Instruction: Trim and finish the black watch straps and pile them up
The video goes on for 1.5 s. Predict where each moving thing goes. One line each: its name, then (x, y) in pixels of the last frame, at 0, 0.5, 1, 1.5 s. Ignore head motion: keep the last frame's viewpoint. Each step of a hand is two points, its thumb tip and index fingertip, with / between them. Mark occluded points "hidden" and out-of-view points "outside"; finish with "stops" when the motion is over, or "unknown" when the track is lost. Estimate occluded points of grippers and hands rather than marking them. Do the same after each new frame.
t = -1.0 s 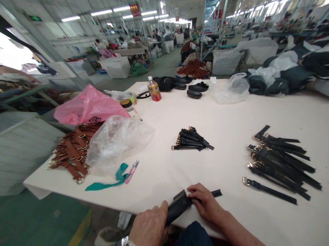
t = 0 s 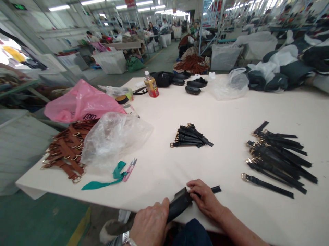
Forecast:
black electric trimmer: (178, 204) (175, 202) (174, 203) (169, 203)
left hand: (160, 226)/(167, 207) (159, 220)/(164, 201) (156, 221)/(162, 201) (157, 219)/(159, 203)
right hand: (193, 194)/(189, 196) (194, 194)/(189, 195) (201, 201)/(189, 191) (204, 201)/(191, 178)

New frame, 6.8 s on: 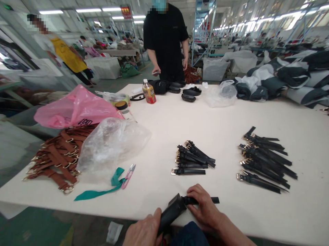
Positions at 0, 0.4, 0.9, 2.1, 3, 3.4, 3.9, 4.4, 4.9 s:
black electric trimmer: (171, 213) (172, 212) (171, 212) (174, 207) (182, 203) (182, 204) (177, 206) (179, 206) (171, 201)
black strap with gold buckle: (199, 201) (200, 201) (199, 201) (200, 198) stops
left hand: (155, 234)/(161, 212) (155, 233)/(161, 211) (154, 235)/(161, 211) (160, 222)/(167, 206) (166, 219)/(171, 204) (166, 218)/(171, 204) (163, 221)/(168, 203) (164, 221)/(169, 203) (157, 219)/(160, 203)
right hand: (190, 205)/(187, 201) (197, 206)/(191, 201) (192, 203)/(189, 206) (195, 201)/(190, 197) (198, 197)/(194, 198) stops

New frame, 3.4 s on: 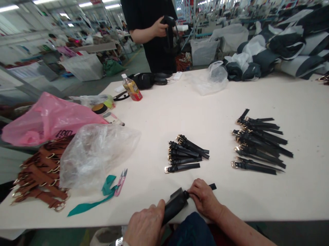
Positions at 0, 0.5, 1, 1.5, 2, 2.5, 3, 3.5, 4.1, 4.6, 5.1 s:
black electric trimmer: (174, 206) (169, 209) (171, 208) (163, 205) (161, 201) (168, 198) (169, 191) (155, 205) (153, 220) (161, 215) (167, 208)
black strap with gold buckle: (198, 191) (197, 192) (196, 192) (196, 193) (195, 192) (196, 193) (195, 193) (186, 202) (176, 211) (176, 208) (179, 206)
left hand: (156, 226)/(163, 207) (154, 229)/(160, 207) (156, 228)/(160, 207) (148, 228)/(151, 209) (152, 221)/(152, 207) (158, 215)/(157, 205) (162, 209)/(160, 200) (147, 226)/(145, 215) (143, 243)/(142, 227) (151, 234)/(153, 215) (152, 230)/(155, 212)
right hand: (192, 194)/(188, 196) (191, 195)/(187, 195) (191, 195)/(187, 195) (191, 195)/(187, 195) (191, 195)/(186, 188) (191, 195)/(186, 186) (191, 196)/(186, 185) (187, 193)/(185, 184) (179, 192)/(171, 194) (184, 203)/(181, 200) (185, 202)/(182, 198)

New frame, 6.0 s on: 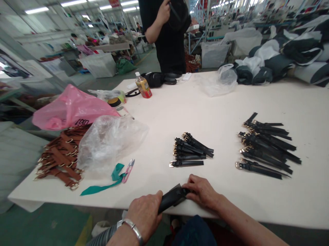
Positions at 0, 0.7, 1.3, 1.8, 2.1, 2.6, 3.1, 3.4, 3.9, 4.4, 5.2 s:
black electric trimmer: (171, 198) (168, 197) (167, 195) (161, 196) (165, 194) (166, 192) (164, 193) (166, 192) (163, 194) (158, 196) (156, 193)
black strap with gold buckle: (181, 197) (180, 197) (181, 194) (178, 195) (182, 194) (185, 192) (165, 206) (168, 206) (165, 207) (176, 197) (188, 192)
left hand: (156, 215)/(160, 198) (153, 210)/(158, 198) (155, 203)/(157, 198) (146, 203)/(150, 200) (153, 202)/(155, 197) (152, 203)/(154, 198) (151, 203)/(150, 200) (150, 203)/(152, 199) (151, 204)/(152, 200) (146, 207)/(146, 204) (142, 207)/(144, 203)
right hand: (188, 196)/(182, 190) (188, 196)/(186, 191) (187, 195)/(185, 191) (187, 194)/(185, 192) (187, 194)/(184, 193) (187, 194)/(185, 194) (187, 194)/(185, 197) (187, 194)/(185, 197) (187, 194)/(185, 196) (189, 194)/(186, 194) (186, 190)/(190, 188)

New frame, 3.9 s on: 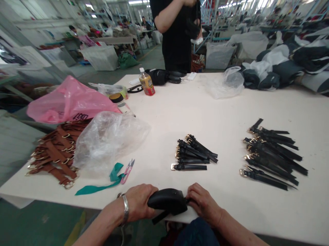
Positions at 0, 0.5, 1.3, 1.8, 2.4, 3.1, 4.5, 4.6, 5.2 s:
black electric trimmer: (166, 200) (160, 202) (158, 198) (167, 200) (169, 200) (179, 205) (184, 199) (180, 203) (163, 201)
black strap with gold buckle: (167, 213) (178, 204) (190, 198) (198, 195) (199, 195) (202, 200) (203, 199) (201, 200) (198, 202)
left hand: (153, 211)/(154, 206) (148, 214)/(148, 210) (143, 214)/(145, 209) (152, 217)/(159, 200) (154, 218)/(160, 199) (163, 220)/(169, 202) (167, 212)/(171, 199) (163, 213)/(168, 200) (149, 212)/(152, 204)
right hand: (190, 201)/(188, 202) (192, 201)/(189, 202) (189, 196)/(192, 193) (194, 199)/(189, 191) (194, 198)/(192, 192) (198, 203)/(197, 203) (200, 202)/(200, 205) (201, 202)/(200, 206) (198, 204)/(195, 206)

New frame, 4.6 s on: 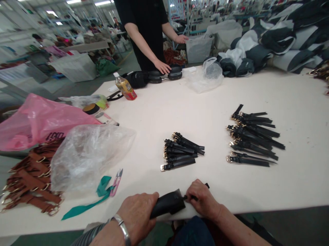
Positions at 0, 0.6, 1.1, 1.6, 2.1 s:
black electric trimmer: (168, 204) (151, 206) (165, 207) (164, 208) (162, 208)
left hand: (150, 219)/(156, 204) (135, 221)/(140, 212) (148, 221)/(151, 218) (147, 226)/(151, 218) (146, 225)/(150, 218)
right hand: (191, 197)/(190, 201) (188, 200)/(186, 202) (189, 201)/(185, 206) (188, 200)/(188, 205) (188, 201)/(189, 206)

